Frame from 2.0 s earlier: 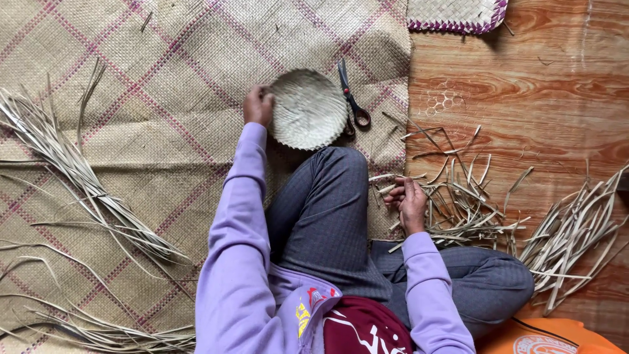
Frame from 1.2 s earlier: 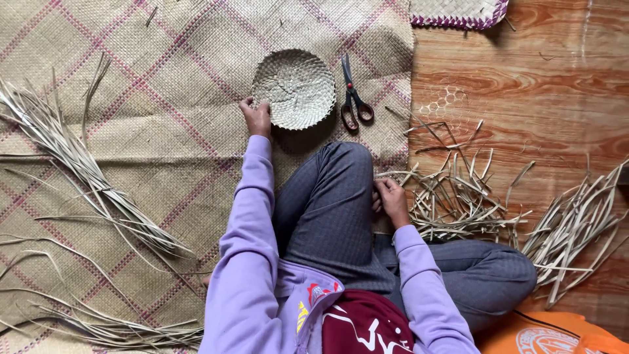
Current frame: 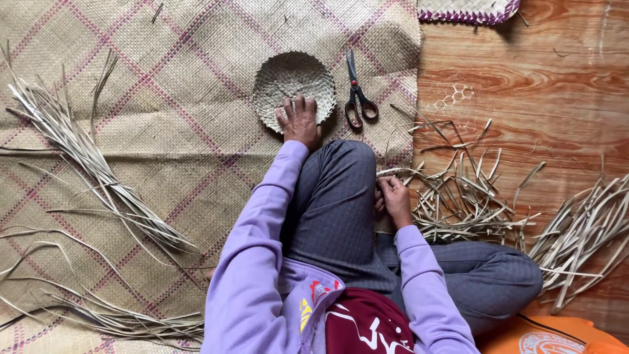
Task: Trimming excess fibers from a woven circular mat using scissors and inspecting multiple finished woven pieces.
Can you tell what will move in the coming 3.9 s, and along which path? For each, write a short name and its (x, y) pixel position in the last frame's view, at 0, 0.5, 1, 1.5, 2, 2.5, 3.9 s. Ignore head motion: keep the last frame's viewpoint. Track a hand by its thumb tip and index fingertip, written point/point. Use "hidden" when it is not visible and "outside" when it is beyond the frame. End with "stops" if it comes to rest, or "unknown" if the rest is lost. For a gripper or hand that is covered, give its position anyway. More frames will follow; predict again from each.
left hand: (320, 128)/(312, 110) (329, 120)/(315, 99) (279, 107)/(267, 106) (313, 151)/(303, 122) (306, 109)/(285, 83) (277, 98)/(265, 81) (272, 113)/(240, 114)

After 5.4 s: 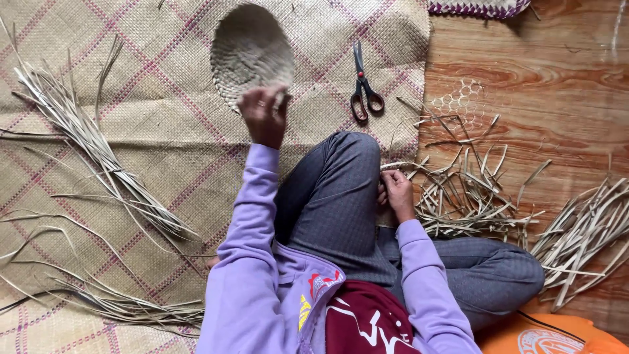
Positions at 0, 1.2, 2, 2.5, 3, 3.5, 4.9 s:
round woven straw dish: (252, 59) (294, 87) (294, 85) (300, 87) (317, 86) (300, 74) (300, 74)
left hand: (291, 94)/(285, 85) (285, 109)/(256, 87) (268, 100)/(249, 86) (279, 106)/(254, 92) (297, 107)/(287, 99) (270, 116)/(267, 116) (263, 96)/(262, 100)

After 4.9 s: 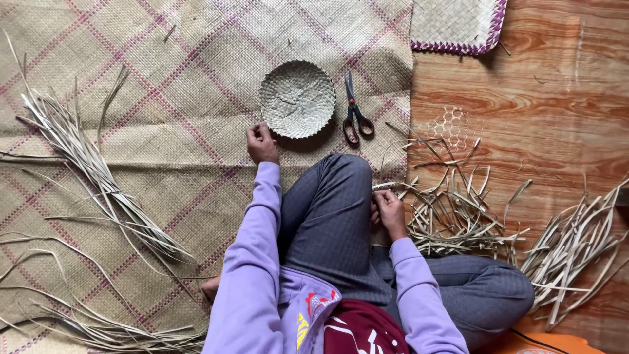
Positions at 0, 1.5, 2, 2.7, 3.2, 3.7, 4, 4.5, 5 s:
round woven straw dish: (297, 99) (297, 99) (302, 97) (213, 88) (237, 87) stops
round woven straw dish: (299, 109) (299, 109) (299, 109) (299, 109) (344, 87) (497, 196) (502, 198) (478, 200) (473, 205)
left hand: (263, 121)/(262, 124) (275, 121)/(260, 118) (275, 120)/(264, 115) (231, 122)/(229, 127) (314, 110)/(302, 101) (415, 171)/(418, 164) (416, 163)/(413, 170) (409, 165)/(410, 176) (405, 174)/(410, 180)
right hand: (378, 192)/(374, 195) (377, 191)/(374, 193) (377, 190)/(374, 192) (379, 191)/(376, 193) (376, 193)/(375, 192) (536, 219)/(506, 205) (518, 215)/(496, 197) (499, 216)/(488, 210) (497, 214)/(485, 212)

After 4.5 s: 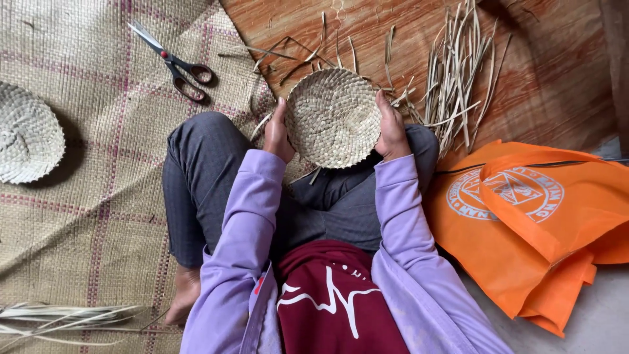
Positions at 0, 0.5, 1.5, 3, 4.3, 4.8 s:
round woven straw dish: (333, 117) (334, 123) (332, 112) (331, 114) (328, 109) (333, 93)
left hand: (277, 96)/(292, 102) (284, 106)/(295, 106) (277, 100)/(288, 100) (278, 97)/(288, 99) (274, 95)/(301, 94) (261, 87)/(295, 84)
right hand: (385, 94)/(377, 91) (382, 94)/(375, 94) (390, 91)/(383, 89) (380, 82)/(371, 90) (396, 90)/(379, 78) (361, 112)/(370, 103)

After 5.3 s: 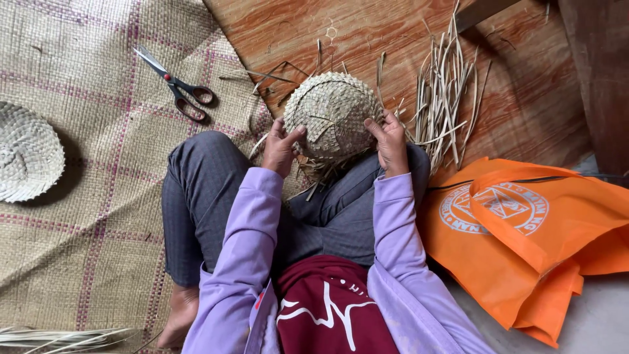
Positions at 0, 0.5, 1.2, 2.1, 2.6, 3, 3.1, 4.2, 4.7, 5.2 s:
round woven straw dish: (332, 116) (338, 122) (327, 121) (330, 120) (332, 110) (335, 114) (333, 116) (332, 128) (332, 129) (292, 82)
left hand: (302, 128)/(290, 117) (289, 118)/(293, 121) (319, 132)/(280, 120) (314, 141)/(285, 116) (284, 115)/(291, 113) (286, 117)/(291, 115) (285, 115)/(290, 113) (291, 117)/(289, 105) (274, 114)/(295, 117) (249, 108)/(252, 104)
right hand: (367, 119)/(375, 109) (367, 115)/(380, 110) (349, 125)/(367, 108) (343, 139)/(367, 98) (380, 109)/(379, 101) (383, 110)/(378, 105) (384, 111)/(378, 108) (386, 120)/(381, 98) (366, 121)/(371, 95) (393, 112)/(380, 100)

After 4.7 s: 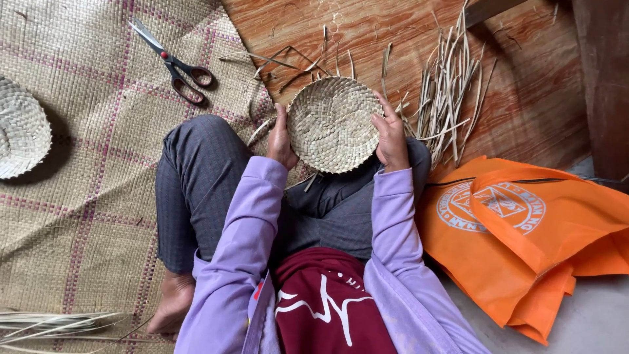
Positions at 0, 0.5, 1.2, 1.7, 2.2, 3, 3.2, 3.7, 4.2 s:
round woven straw dish: (10, 127) (10, 127) outside outside (34, 79) (238, 122) (243, 123) (8, 139) (79, 150)
round woven straw dish: (335, 124) (296, 73) (62, 87) (62, 87) (62, 87) (240, 122) (244, 122) (5, 141) (80, 152)
left hand: (276, 105)/(297, 109) (250, 98)/(253, 94) (7, 183)/(14, 186) outside (29, 128)/outside (208, 140)/(173, 109) (185, 131)/(151, 102) (1, 186)/(20, 164) (208, 161)/(193, 145)
right hand: (370, 118)/(377, 92) (398, 110)/(386, 97) (370, 118)/(362, 113) (366, 118)/(360, 111) (362, 118)/(355, 111) (263, 120)/(279, 76) (278, 112)/(290, 73) (409, 124)/(411, 111) (331, 205)/(332, 195)

